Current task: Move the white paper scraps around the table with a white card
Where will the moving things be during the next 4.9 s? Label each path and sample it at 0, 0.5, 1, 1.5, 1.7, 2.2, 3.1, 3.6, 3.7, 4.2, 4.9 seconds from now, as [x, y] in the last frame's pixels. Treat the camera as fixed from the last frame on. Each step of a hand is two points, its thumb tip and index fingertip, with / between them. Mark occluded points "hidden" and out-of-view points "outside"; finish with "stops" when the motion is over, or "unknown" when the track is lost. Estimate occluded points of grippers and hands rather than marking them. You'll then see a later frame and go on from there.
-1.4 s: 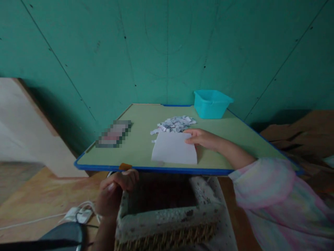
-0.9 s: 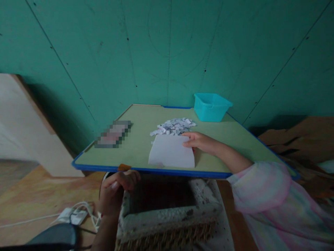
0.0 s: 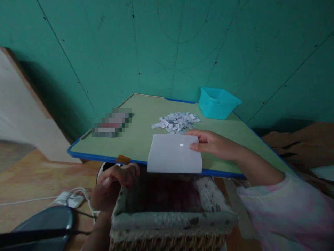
white card: [175, 153] [201, 119] [195, 129] [192, 134] [190, 140] [185, 145] [182, 150] [190, 131] [186, 128] [187, 138] [185, 115]
pile of white paper scraps: [176, 123] [176, 123] [170, 125] [175, 119] [179, 120] [179, 120] [179, 120] [179, 120] [179, 120] [175, 119] [172, 128]
fabric-lined wicker basket: [171, 212] [169, 208] [171, 211] [172, 213] [171, 212] [173, 214] [171, 217] [169, 215] [169, 215] [168, 216] [171, 201]
left hand: [108, 182]/[124, 189] [114, 179]/[127, 186] [113, 179]/[127, 187] [112, 178]/[126, 187] [112, 178]/[126, 186] [113, 178]/[126, 186] stops
right hand: [188, 147]/[181, 140] [211, 114]/[211, 112] [203, 122]/[204, 121] [200, 128]/[200, 125] [197, 132]/[197, 129] [191, 139]/[191, 135] [192, 144]/[190, 141] [201, 127]/[202, 125] [195, 123]/[196, 121] [196, 131]/[198, 129] [192, 111]/[194, 111]

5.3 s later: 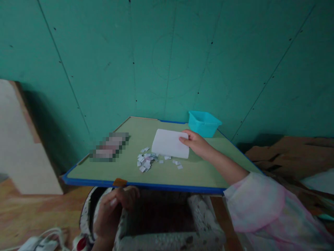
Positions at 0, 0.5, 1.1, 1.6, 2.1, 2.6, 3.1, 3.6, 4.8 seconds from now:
white card: [171, 144] [172, 152] [172, 146] [163, 148] [182, 156] [195, 162] [193, 163] [193, 169] [195, 167]
pile of white paper scraps: [151, 159] [150, 157] [152, 157] [153, 160] [162, 146] [165, 147] stops
fabric-lined wicker basket: [167, 224] [166, 225] [165, 228] [166, 225] [165, 226] [171, 232] [171, 234] stops
left hand: [115, 200]/[126, 210] [116, 200]/[126, 211] [117, 201]/[127, 211] [116, 201]/[126, 210] [116, 200]/[127, 211] [116, 207]/[128, 217] [119, 208]/[132, 219] [118, 207]/[131, 216] [117, 206]/[129, 216]
right hand: [177, 139]/[178, 139] [178, 147]/[179, 145] [179, 142]/[179, 141] [172, 146]/[170, 144] [191, 152]/[190, 153] [204, 158]/[205, 157] [203, 160]/[203, 158] [205, 163]/[205, 163] [205, 161]/[207, 162]

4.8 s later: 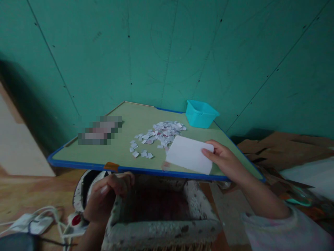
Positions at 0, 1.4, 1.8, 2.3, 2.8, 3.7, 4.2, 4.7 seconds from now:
white card: [189, 154] [167, 148] [158, 138] [157, 140] [159, 147] [151, 146] [158, 155] [153, 149]
pile of white paper scraps: [161, 134] [161, 134] [161, 134] [161, 134] [156, 126] [154, 131] [154, 131] [163, 127]
fabric-lined wicker basket: [161, 215] [153, 211] [150, 213] [152, 212] [143, 205] [142, 207] [141, 205] [133, 205]
left hand: [107, 187]/[119, 196] [90, 190]/[106, 197] [86, 192]/[102, 200] [87, 191]/[103, 199] [84, 190]/[101, 200] [79, 190]/[97, 201] [72, 192]/[90, 198] [59, 195]/[81, 200]
right hand: [200, 149]/[201, 150] [177, 142]/[178, 142] [167, 133]/[166, 132] [166, 134]/[165, 133] [168, 141]/[167, 141] [163, 150]/[159, 150] [171, 157]/[167, 156] [163, 143]/[163, 142]

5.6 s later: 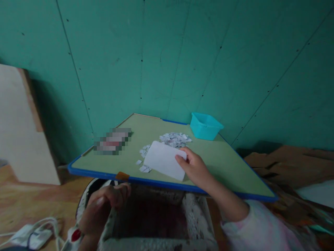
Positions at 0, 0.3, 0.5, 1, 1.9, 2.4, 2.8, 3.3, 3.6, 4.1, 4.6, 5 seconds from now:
white card: [165, 160] [175, 137] [178, 142] [178, 147] [176, 151] [176, 147] [176, 146] [177, 149] [175, 149] [174, 151] stops
pile of white paper scraps: [171, 141] [162, 152] [158, 154] [152, 155] [151, 154] [154, 154] [153, 153] [152, 153] [152, 154] stops
fabric-lined wicker basket: [157, 222] [160, 222] [163, 222] [168, 226] [164, 234] [164, 234] [164, 234] [163, 236] [162, 237] [161, 237] [162, 236] [162, 234]
right hand: [177, 157]/[176, 155] [183, 133]/[184, 133] [186, 134]/[186, 134] [183, 140]/[183, 139] [180, 143]/[179, 142] [182, 140]/[182, 140] [182, 139]/[183, 139] [182, 141]/[183, 140] [181, 141]/[182, 140] [180, 143]/[179, 141] stops

